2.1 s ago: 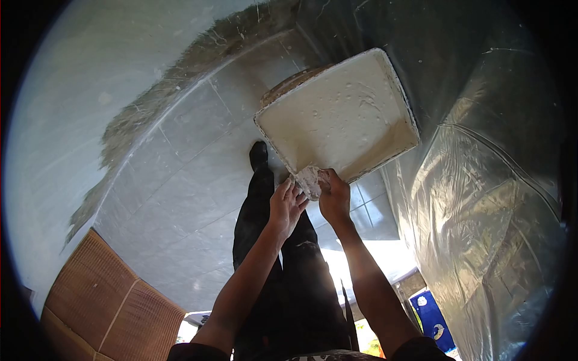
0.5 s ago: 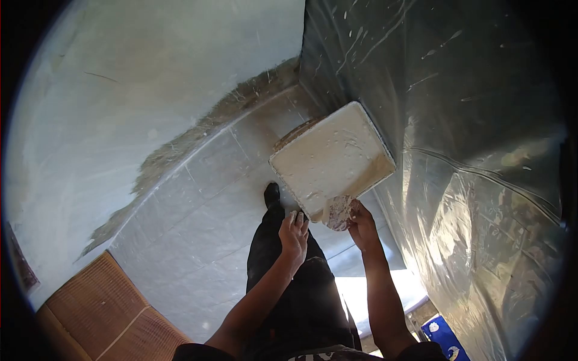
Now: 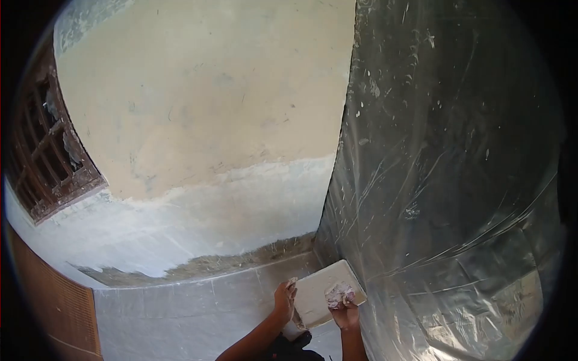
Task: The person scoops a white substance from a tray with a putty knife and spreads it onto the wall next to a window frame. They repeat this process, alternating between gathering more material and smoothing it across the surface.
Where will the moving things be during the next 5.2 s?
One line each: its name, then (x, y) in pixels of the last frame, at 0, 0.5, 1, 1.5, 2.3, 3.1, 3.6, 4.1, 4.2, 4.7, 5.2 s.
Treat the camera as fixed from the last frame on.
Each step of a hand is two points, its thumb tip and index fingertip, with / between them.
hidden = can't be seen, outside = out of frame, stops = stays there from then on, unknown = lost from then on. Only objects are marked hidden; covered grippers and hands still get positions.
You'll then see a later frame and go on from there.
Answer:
pink putty scraper: (340, 296) (306, 280) (200, 280) (123, 206) (48, 81) (60, 78) (67, 100) (77, 115) (80, 125) (80, 130) (79, 110)
left hand: (286, 281)/(293, 276) (247, 274)/(258, 267) (123, 274)/(137, 263) (68, 211)/(72, 195) (66, 112)/(56, 99) (68, 112)/(59, 102) (66, 115)/(57, 103) (65, 115)/(58, 104) (66, 116)/(58, 104) (64, 119)/(60, 107) (64, 124)/(61, 112)
right hand: (345, 303)/(344, 288) (314, 289)/(312, 273) (201, 289)/(203, 272) (123, 217)/(128, 193) (55, 77)/(45, 79) (66, 79)/(54, 79) (73, 109)/(61, 101) (81, 122)/(72, 114) (83, 131)/(75, 123) (83, 139)/(74, 129) (83, 120)/(73, 110)

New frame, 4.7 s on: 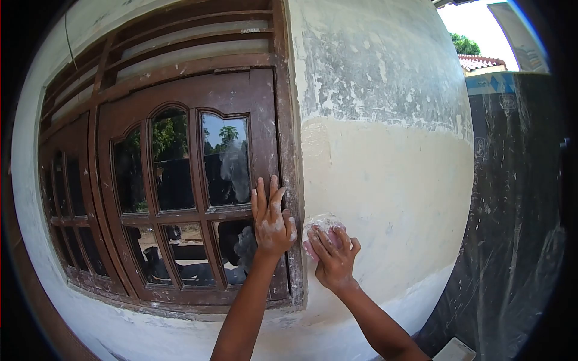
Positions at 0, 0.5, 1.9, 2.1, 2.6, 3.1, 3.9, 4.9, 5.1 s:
pink putty scraper: (324, 237) (329, 210) (329, 228) (322, 145) (329, 217) (330, 258) (333, 216) (324, 194) (334, 228)
left hand: (287, 210)/(281, 188) (284, 218)/(283, 196) (278, 218)/(276, 198) stops
right hand: (322, 249)/(312, 232) (330, 226)/(318, 206) (328, 246)/(317, 230) (325, 163)/(313, 142) (331, 235)/(319, 219) (331, 274)/(320, 266) (334, 235)/(322, 224) (331, 215)/(318, 208) (339, 245)/(328, 241)

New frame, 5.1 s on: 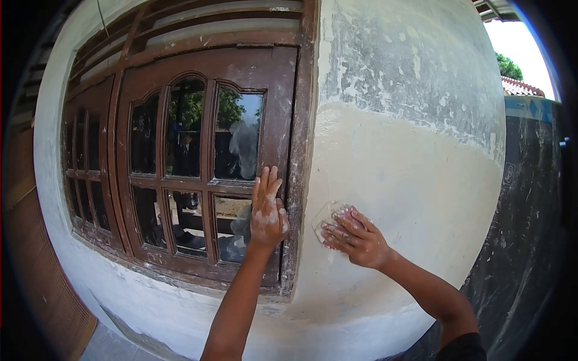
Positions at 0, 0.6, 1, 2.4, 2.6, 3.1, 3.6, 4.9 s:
pink putty scraper: (337, 225) (327, 259) (332, 192) (340, 159) (334, 145) (322, 250) (335, 232) (334, 180)
right hand: (338, 244)/(326, 238) (324, 271)/(310, 262) (324, 216)/(316, 203) (346, 180)/(330, 153) (340, 159)/(323, 134) (324, 266)/(313, 251) (337, 247)/(322, 230) (343, 198)/(331, 193)

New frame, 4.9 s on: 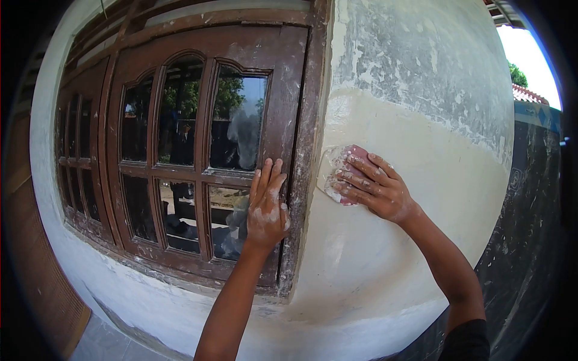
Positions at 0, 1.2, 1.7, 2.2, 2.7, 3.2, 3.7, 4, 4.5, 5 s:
pink putty scraper: (344, 174) (357, 213) (346, 221) (370, 222) (383, 139) (333, 195) (344, 126) (323, 252) (344, 109) (316, 292)
right hand: (352, 195)/(340, 189) (355, 230)/(352, 223) (351, 238)/(337, 225) (379, 234)/(377, 226) (392, 154)/(388, 136) (336, 208)/(321, 187) (353, 145)/(337, 115) (329, 269)/(312, 253) (358, 135)/(338, 100) (322, 308)/(305, 294)

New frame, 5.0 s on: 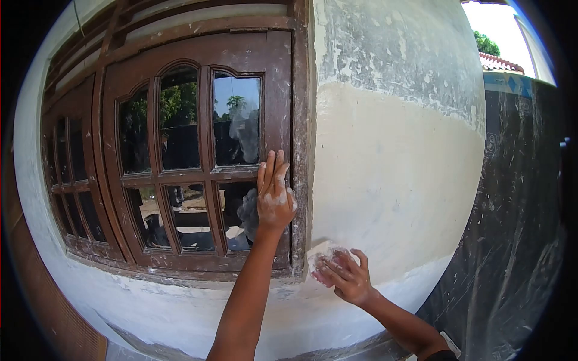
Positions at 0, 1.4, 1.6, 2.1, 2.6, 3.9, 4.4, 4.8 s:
pink putty scraper: (329, 263) (328, 209) (326, 289) (345, 103) (341, 258) (344, 145) (353, 230) (329, 269)
right hand: (336, 277)/(320, 266) (332, 226)/(316, 210) (331, 301)/(317, 289) (354, 115)/(337, 93) (349, 271)/(335, 260) (352, 160)/(338, 138) (356, 249)/(345, 230) (329, 282)/(319, 270)

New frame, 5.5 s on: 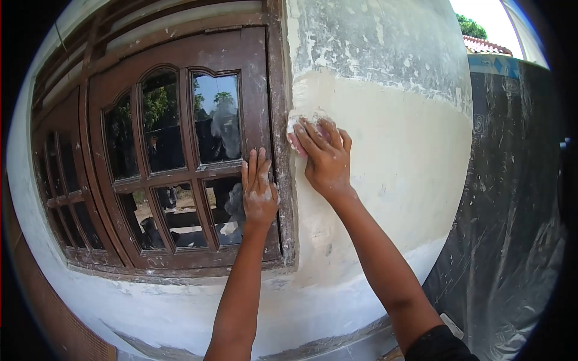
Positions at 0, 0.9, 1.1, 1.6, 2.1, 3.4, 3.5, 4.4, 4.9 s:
pink putty scraper: (308, 134) (336, 160) (316, 151) (316, 148) (319, 154) (324, 143) (329, 157) (307, 134) (310, 103)
right hand: (314, 148)/(299, 127) (342, 167)/(339, 150) (321, 164)/(310, 154) (325, 161)/(309, 153) (328, 167)/(312, 159) (332, 148)/(332, 140) (339, 161)/(338, 152) (316, 149)/(298, 129) (321, 118)/(301, 94)

